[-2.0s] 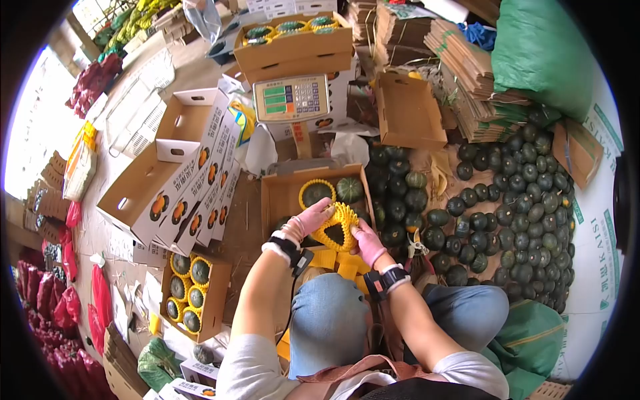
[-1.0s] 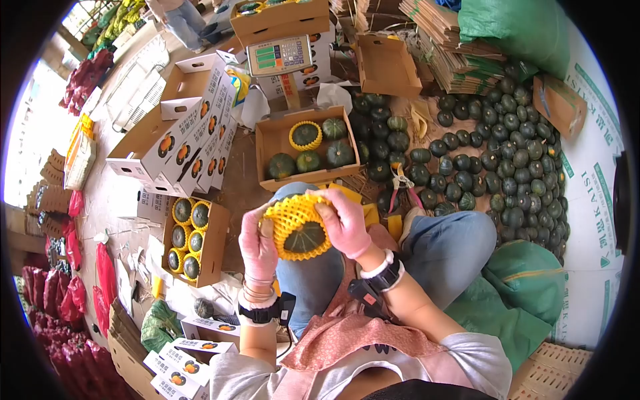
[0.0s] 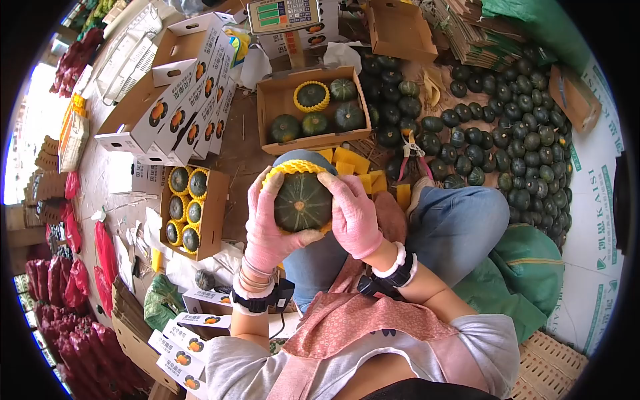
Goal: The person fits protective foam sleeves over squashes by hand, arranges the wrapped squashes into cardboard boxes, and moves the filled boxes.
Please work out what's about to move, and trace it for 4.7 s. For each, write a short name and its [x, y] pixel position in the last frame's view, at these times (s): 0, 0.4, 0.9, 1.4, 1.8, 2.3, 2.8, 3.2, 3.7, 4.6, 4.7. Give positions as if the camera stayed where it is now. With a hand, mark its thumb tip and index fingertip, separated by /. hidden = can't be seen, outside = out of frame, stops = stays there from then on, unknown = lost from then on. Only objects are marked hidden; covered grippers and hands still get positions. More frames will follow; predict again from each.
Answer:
dark green ribbed squash: [301, 202] [290, 160] [272, 100] [276, 101] stops
yellow foam net sleeve: [299, 190] [290, 159] [272, 103] [276, 103] stops
small green squash: [315, 124] [315, 124] [315, 124] [315, 124] [315, 124] [315, 124] [326, 114] [354, 113] stops
yellow foam net sleeve: hidden hidden hidden hidden [351, 154] [351, 154] [349, 155] [373, 156] [381, 152] [379, 184] [369, 186]
left hand: [324, 237]/[279, 173] [286, 199]/[258, 119] [260, 113]/[268, 75] [265, 110]/[278, 89] [297, 140]/[287, 116] [292, 138]/[289, 115] [329, 119]/[325, 104] [338, 121]/[336, 106] [391, 211]/[374, 182] [362, 198]/[354, 195] [356, 198]/[349, 193]
right hand: [335, 197]/[323, 176] [328, 149]/[321, 127] [290, 119]/[289, 120] [295, 116]/[290, 106] [372, 143]/[366, 143] [363, 170]/[370, 160] [359, 168]/[363, 166] [372, 169]/[379, 169] [383, 171]/[392, 175] [390, 183]/[400, 141] [401, 154]/[415, 95]

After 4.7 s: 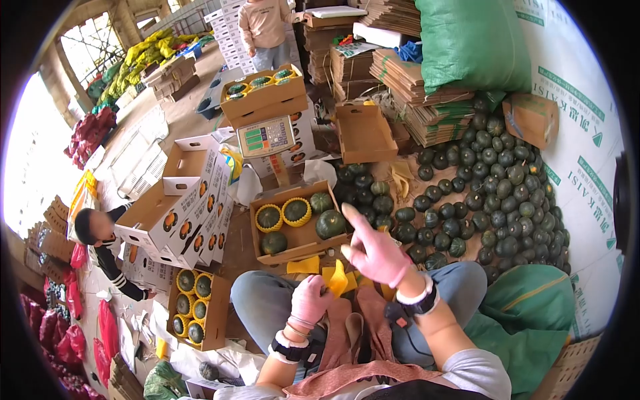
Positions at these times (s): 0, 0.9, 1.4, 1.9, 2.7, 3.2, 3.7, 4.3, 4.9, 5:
yellow foam net sleeve: [337, 280] [326, 280] [320, 270] [326, 274] [330, 279] [336, 279] [338, 291] stops
left hand: [330, 291]/[323, 288] [315, 294]/[317, 286] [321, 289]/[313, 282] [328, 297]/[324, 288] [321, 290]/[321, 281] [323, 290]/[322, 280] [323, 289]/[337, 284] [338, 289]/[331, 286] stops
right hand: [346, 251]/[348, 206] [291, 178]/[281, 140] [326, 292]/[334, 273] [339, 283]/[344, 268] [346, 287]/[347, 274] [348, 281]/[349, 273] [355, 293]/[347, 286] [345, 281]/[337, 276] stops

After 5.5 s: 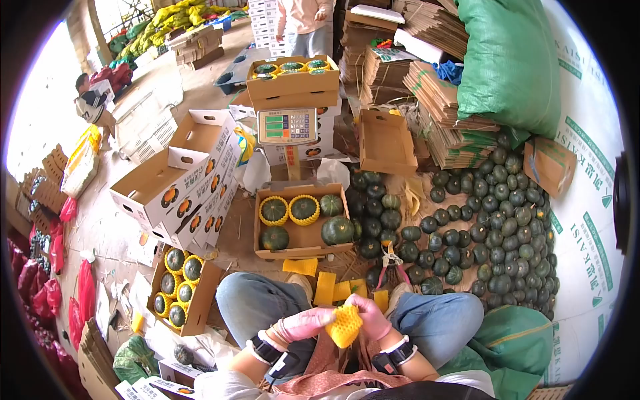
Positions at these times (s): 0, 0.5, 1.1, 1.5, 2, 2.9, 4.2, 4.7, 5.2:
small green squash: [338, 231] [338, 231] [340, 234] [336, 220] [267, 310] [278, 324] [306, 227] [302, 233] [307, 234]
yellow foam net sleeve: [344, 326] [348, 307] [340, 232] [337, 217] [269, 318] [277, 319] [307, 232] [302, 235] [307, 234]
left hand: [330, 319]/[344, 321] [326, 282]/[339, 293] [336, 219]/[336, 218] [325, 206]/[325, 206] [244, 314]/[242, 308] [245, 306]/[249, 304] [199, 309]/[195, 295] [187, 306]/[198, 304] [176, 341]/[175, 340]
right hand: [346, 314]/[347, 313] [378, 291]/[364, 285] [352, 227]/[356, 225] [351, 212]/[351, 211] [283, 307]/[285, 296] [304, 296]/[307, 294] [300, 239]/[303, 210] [297, 247]/[300, 213] [237, 264]/[245, 241]

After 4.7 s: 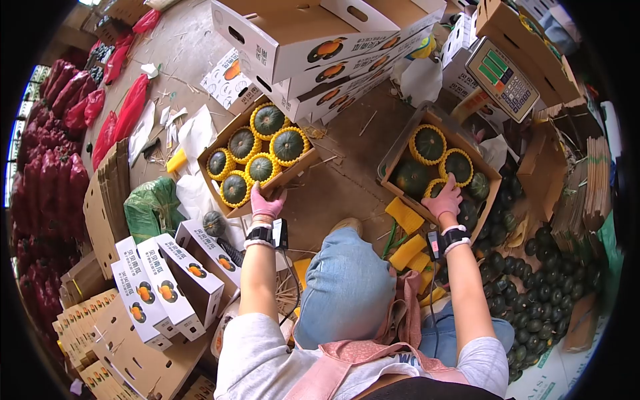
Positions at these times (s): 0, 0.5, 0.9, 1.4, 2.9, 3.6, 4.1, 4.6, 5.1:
cardboard box of six sleeved squashes: [257, 156] [258, 158] [263, 159] [269, 166] [218, 126] [223, 80] [221, 74] [227, 58] [227, 64]
stack of empty white printed boxes: [315, 50] [315, 50] [315, 50] [315, 50] [315, 50] [315, 50] [315, 50] [331, 45] [326, 59]
left hand: [254, 181]/[267, 181] [215, 209]/[213, 205] [215, 192]/[216, 183] [222, 192]/[227, 185] [172, 158]/[181, 156] [179, 104]/[187, 102] [185, 107]/[188, 102] [197, 85]/[199, 82] [210, 92]/[209, 87]
right hand: [425, 202]/[452, 172] [360, 183]/[384, 161] [320, 149]/[334, 148] [314, 138]/[312, 147] [255, 95]/[253, 104] [291, 125]/[291, 121] [373, 106]/[374, 104] [366, 115]/[371, 110] [383, 126]/[387, 118]

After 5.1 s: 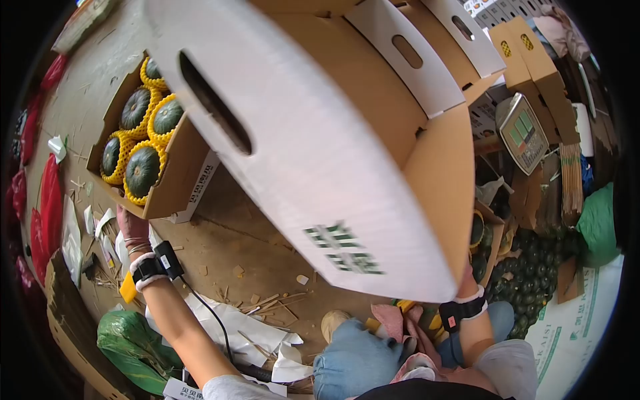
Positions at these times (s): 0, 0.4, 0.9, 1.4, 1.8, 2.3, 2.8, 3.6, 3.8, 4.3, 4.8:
stack of empty white printed boxes: [335, 140] [330, 102] [374, 76] [411, 80] stops
left hand: [135, 197]/[131, 187] [193, 210]/[197, 197] [326, 209]/[309, 189] [359, 309]/[364, 285] outside outside outside unknown
right hand: [428, 242]/[429, 227] [435, 300]/[434, 285] [471, 321]/[471, 311] [491, 345]/[491, 335] [518, 366]/[520, 357] [508, 366]/[514, 353] [512, 354]/[515, 341] unknown

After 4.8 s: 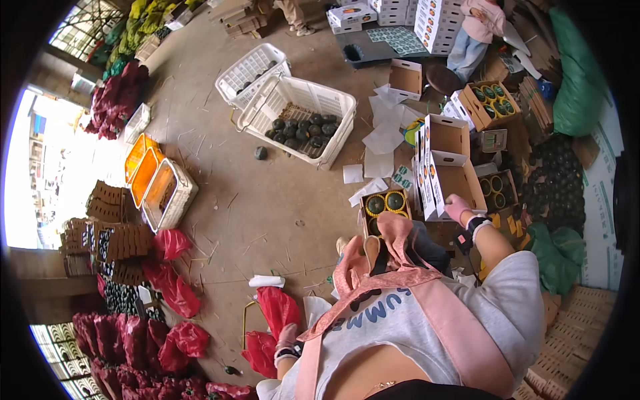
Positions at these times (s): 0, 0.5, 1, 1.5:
left hand: [293, 321]/[295, 320] [294, 176]/[296, 169] [285, 166]/[284, 170] [284, 110]/[282, 115]
right hand: [444, 209]/[444, 208] [465, 277]/[464, 276] [445, 69]/[442, 71] [413, 23]/[412, 26]

